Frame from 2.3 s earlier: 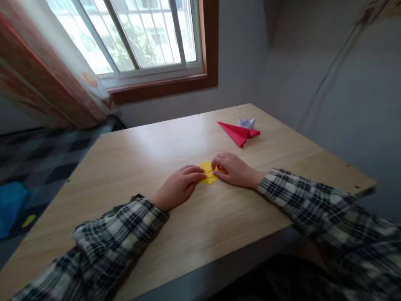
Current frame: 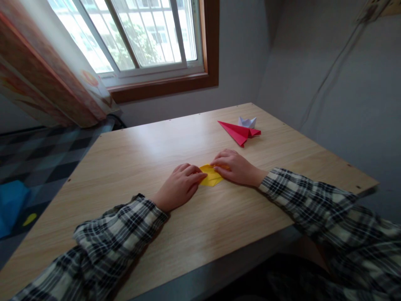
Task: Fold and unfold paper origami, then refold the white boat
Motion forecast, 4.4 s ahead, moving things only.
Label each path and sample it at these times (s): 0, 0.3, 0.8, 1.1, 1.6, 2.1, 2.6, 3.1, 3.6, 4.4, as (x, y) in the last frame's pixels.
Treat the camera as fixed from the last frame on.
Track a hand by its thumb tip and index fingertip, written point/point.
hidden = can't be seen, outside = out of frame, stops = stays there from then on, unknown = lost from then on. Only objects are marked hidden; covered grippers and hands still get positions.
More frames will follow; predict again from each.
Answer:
left hand: (200, 182)/(209, 178) (200, 181)/(208, 171) (200, 182)/(209, 176) (200, 182)/(209, 177) (199, 181)/(205, 176) (199, 180)/(204, 176) (202, 181)/(203, 169) (202, 181)/(204, 171) (202, 181)/(203, 177) (202, 182)/(202, 181)
right hand: (216, 168)/(210, 168) (215, 170)/(212, 172) (215, 170)/(213, 173) (215, 170)/(213, 173) (216, 166)/(222, 171) (213, 177)/(215, 168) (214, 178)/(214, 169) (214, 178)/(211, 169) (214, 175)/(212, 176) (217, 164)/(219, 166)

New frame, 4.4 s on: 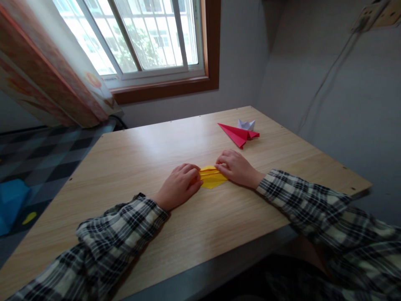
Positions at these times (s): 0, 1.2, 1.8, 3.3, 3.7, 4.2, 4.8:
yellow origami paper: (211, 176) (208, 177) (207, 176) (203, 173) (205, 175) (207, 171) (206, 171)
left hand: (201, 182)/(202, 181) (202, 180)/(201, 174) (202, 181)/(199, 178) (197, 176)/(196, 175) (198, 178)/(202, 173) (203, 184)/(207, 183) (202, 180)/(201, 183)
right hand: (216, 165)/(218, 167) (214, 171)/(219, 172) (215, 170)/(214, 170) (216, 176)/(211, 176) (215, 179)/(212, 178) (217, 175)/(214, 177) (214, 179)/(214, 180)

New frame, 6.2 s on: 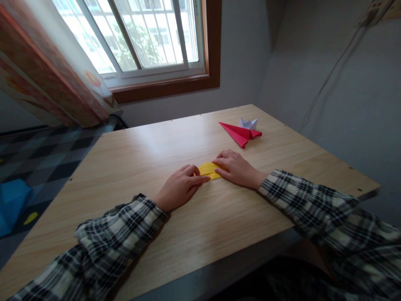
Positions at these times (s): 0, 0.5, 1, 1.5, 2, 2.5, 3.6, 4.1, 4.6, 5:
left hand: (202, 182)/(212, 180) (203, 182)/(211, 181) (202, 181)/(211, 171) (201, 181)/(208, 175) (201, 180)/(207, 176) (202, 182)/(208, 176) (198, 173)/(204, 168) (199, 176)/(205, 173) (203, 181)/(205, 172) (204, 180)/(202, 163)
right hand: (215, 169)/(213, 166) (216, 170)/(211, 165) (220, 167)/(215, 171) (220, 169)/(215, 171) (215, 178)/(209, 178) (215, 177)/(211, 178) (210, 168)/(212, 171) (209, 169)/(208, 170) (210, 171)/(208, 171) (213, 169)/(211, 172)

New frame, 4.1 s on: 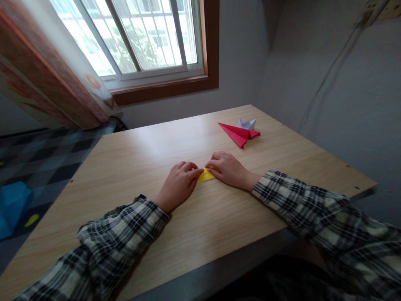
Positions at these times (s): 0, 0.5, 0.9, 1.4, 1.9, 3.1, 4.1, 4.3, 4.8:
yellow origami paper: (206, 176) (206, 175) (203, 173) (205, 151) (202, 163) (202, 159) (203, 164) (204, 165) (203, 161)
left hand: (199, 177)/(205, 174) (203, 182)/(205, 173) (204, 180)/(202, 164) (198, 168)/(193, 149) (202, 165)/(203, 161) (201, 162)/(204, 162) (201, 165)/(207, 163) (202, 165)/(207, 164) (203, 164)/(205, 166)
right hand: (209, 169)/(208, 170) (210, 172)/(208, 171) (212, 170)/(211, 172) (212, 154)/(215, 154) (201, 161)/(203, 156) (201, 159)/(207, 157) (201, 162)/(206, 162) (202, 164)/(206, 163) (206, 165)/(207, 162)

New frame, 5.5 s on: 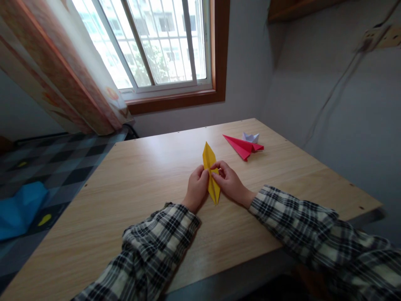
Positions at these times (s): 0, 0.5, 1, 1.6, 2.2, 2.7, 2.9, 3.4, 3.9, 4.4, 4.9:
yellow origami paper: (211, 172) (211, 170) (210, 171) (211, 175) (212, 182) (214, 186) (215, 188) (219, 182) (215, 170) (211, 168) (210, 169)
left hand: (210, 171)/(213, 173) (214, 169)/(214, 174) (211, 168)/(213, 173) (212, 169)/(214, 172) (215, 171)/(220, 178) (209, 167)/(215, 177) (212, 169)/(217, 179) (217, 173)/(221, 183) (217, 174)/(218, 180) (214, 174)/(217, 169) (214, 175)/(216, 168)
right hand: (212, 174)/(212, 170) (212, 173)/(213, 170) (212, 170)/(214, 167) (210, 173)/(207, 179) (212, 171)/(209, 180) (212, 171)/(212, 181) (212, 169)/(212, 179) (219, 161)/(218, 170) (217, 164)/(219, 154) (215, 169)/(216, 162) (215, 169)/(216, 162)

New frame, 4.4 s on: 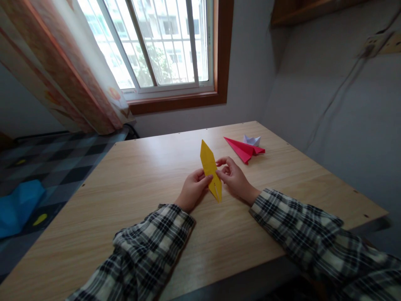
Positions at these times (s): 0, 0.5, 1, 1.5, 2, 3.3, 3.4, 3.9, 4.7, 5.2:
left hand: (215, 177)/(217, 171) (215, 178)/(216, 170) (215, 178)/(217, 171) (212, 176)/(214, 171) (211, 176)/(215, 172) (211, 173)/(211, 168) (211, 173)/(211, 169) (209, 170)/(211, 174) (211, 172)/(212, 176) (213, 173)/(214, 176)
right hand: (216, 171)/(217, 164) (216, 172)/(216, 165) (213, 175)/(211, 167) (215, 175)/(211, 171) (217, 175)/(211, 172) (214, 168)/(215, 174) (214, 168)/(215, 174) (213, 171)/(215, 176) (213, 171)/(215, 177) (218, 164)/(221, 172)

